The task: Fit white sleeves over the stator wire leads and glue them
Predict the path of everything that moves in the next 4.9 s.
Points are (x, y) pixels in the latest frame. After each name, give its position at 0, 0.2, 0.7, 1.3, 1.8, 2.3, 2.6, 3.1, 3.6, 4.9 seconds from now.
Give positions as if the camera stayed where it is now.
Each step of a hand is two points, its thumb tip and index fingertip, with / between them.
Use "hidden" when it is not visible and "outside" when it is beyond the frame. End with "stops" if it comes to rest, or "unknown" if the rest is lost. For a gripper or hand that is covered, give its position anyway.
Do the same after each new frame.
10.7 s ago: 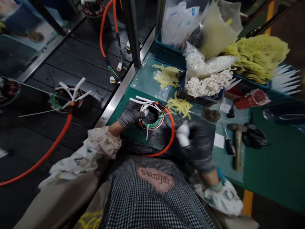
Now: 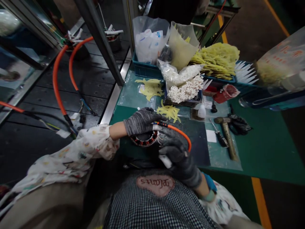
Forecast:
stator with orange cable and white sleeves: (144, 134) (154, 135) (145, 132) (143, 132) (143, 132) (146, 132) (144, 132) (143, 132) (144, 139) (153, 144)
curved yellow insulation piece: hidden hidden hidden hidden (142, 80) (152, 139) (152, 140) hidden hidden hidden
left hand: (162, 127)/(164, 119) (162, 136)/(166, 123) (149, 153)/(155, 143) (145, 84)/(147, 81) (137, 85)/(138, 83) (143, 141)/(148, 139) (143, 148)/(146, 142) (123, 128)/(124, 114) (146, 154)/(151, 129) (156, 157)/(148, 135)
right hand: (161, 150)/(159, 149) (170, 148)/(171, 147) (168, 130)/(167, 130) (156, 134)/(152, 129) (160, 130)/(156, 125) (171, 122)/(163, 119) (160, 132)/(155, 125) (139, 141)/(136, 135) (148, 158)/(140, 154) (154, 151)/(150, 141)

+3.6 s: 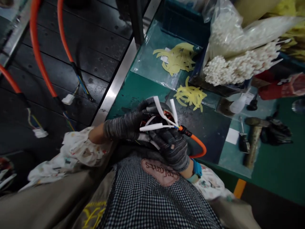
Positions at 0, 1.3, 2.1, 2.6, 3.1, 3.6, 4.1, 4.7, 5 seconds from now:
stator with orange cable and white sleeves: (156, 121) (165, 129) (173, 127) (163, 109) stops
thin white cable tie: hidden hidden hidden hidden hidden hidden hidden (208, 132) (178, 136)
left hand: (155, 138)/(171, 112) (165, 143)/(165, 119) (171, 135)/(181, 116) (159, 116)/(163, 95) unknown
right hand: (154, 141)/(147, 135) (162, 136)/(161, 125) (174, 131)/(177, 119) (167, 112)/(164, 108) (231, 98)/(236, 89) (243, 79)/(247, 77) (286, 75)/(284, 70) (252, 123)/(244, 120) (203, 149)/(199, 145)

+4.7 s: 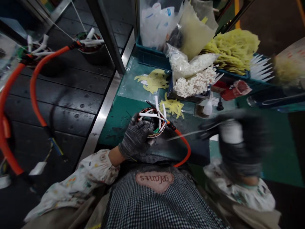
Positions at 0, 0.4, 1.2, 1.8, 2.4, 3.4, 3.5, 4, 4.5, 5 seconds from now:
thin white cable tie: (185, 134) (165, 144) (154, 125) hidden hidden hidden hidden hidden hidden hidden
left hand: (153, 136)/(153, 132) (154, 137)/(153, 133) (156, 136)/(155, 133) (156, 136)/(155, 132) (158, 136)/(155, 133) (138, 132)/(148, 135) (135, 133)/(145, 137) (146, 132)/(144, 130) (147, 132)/(144, 131) (147, 135)/(144, 131)
right hand: (209, 121)/(205, 120) (187, 150)/(181, 147) (156, 130)/(155, 124) (157, 130)/(154, 128) (157, 138)/(154, 137) (151, 120)/(143, 108) (149, 120)/(143, 105) (167, 102)/(164, 96) (172, 89)/(171, 89) (186, 126)/(185, 126)

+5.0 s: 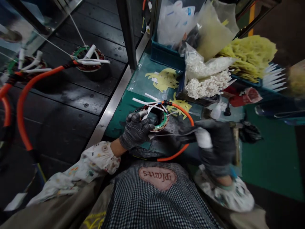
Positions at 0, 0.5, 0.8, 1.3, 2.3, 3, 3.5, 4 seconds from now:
stator with orange cable and white sleeves: (155, 118) (156, 117) (157, 119) (155, 118) (154, 118) (155, 117) (157, 128) (159, 132)
small translucent glue bottle: (216, 112) (216, 112) (216, 112) (216, 112) (216, 112) (220, 110) (167, 147) (168, 149)
thin white cable tie: hidden hidden hidden hidden hidden (171, 112) (179, 142) hidden
thin white cable tie: (168, 135) (159, 142) (160, 120) (168, 116) (157, 125) (155, 132) (161, 155) (161, 159)
left hand: (153, 133)/(151, 128) (155, 135)/(153, 128) (152, 133)/(155, 127) (152, 132)/(154, 128) (153, 130)/(154, 127) (153, 114)/(155, 102) (154, 132)/(155, 115) (152, 142)/(158, 129)
right hand: (200, 127)/(198, 126) (171, 171)/(162, 162) (156, 132)/(158, 124) (159, 123)/(155, 121) (162, 119)/(157, 118) (216, 112)/(218, 113) (164, 148)/(164, 139) (164, 150)/(161, 144)

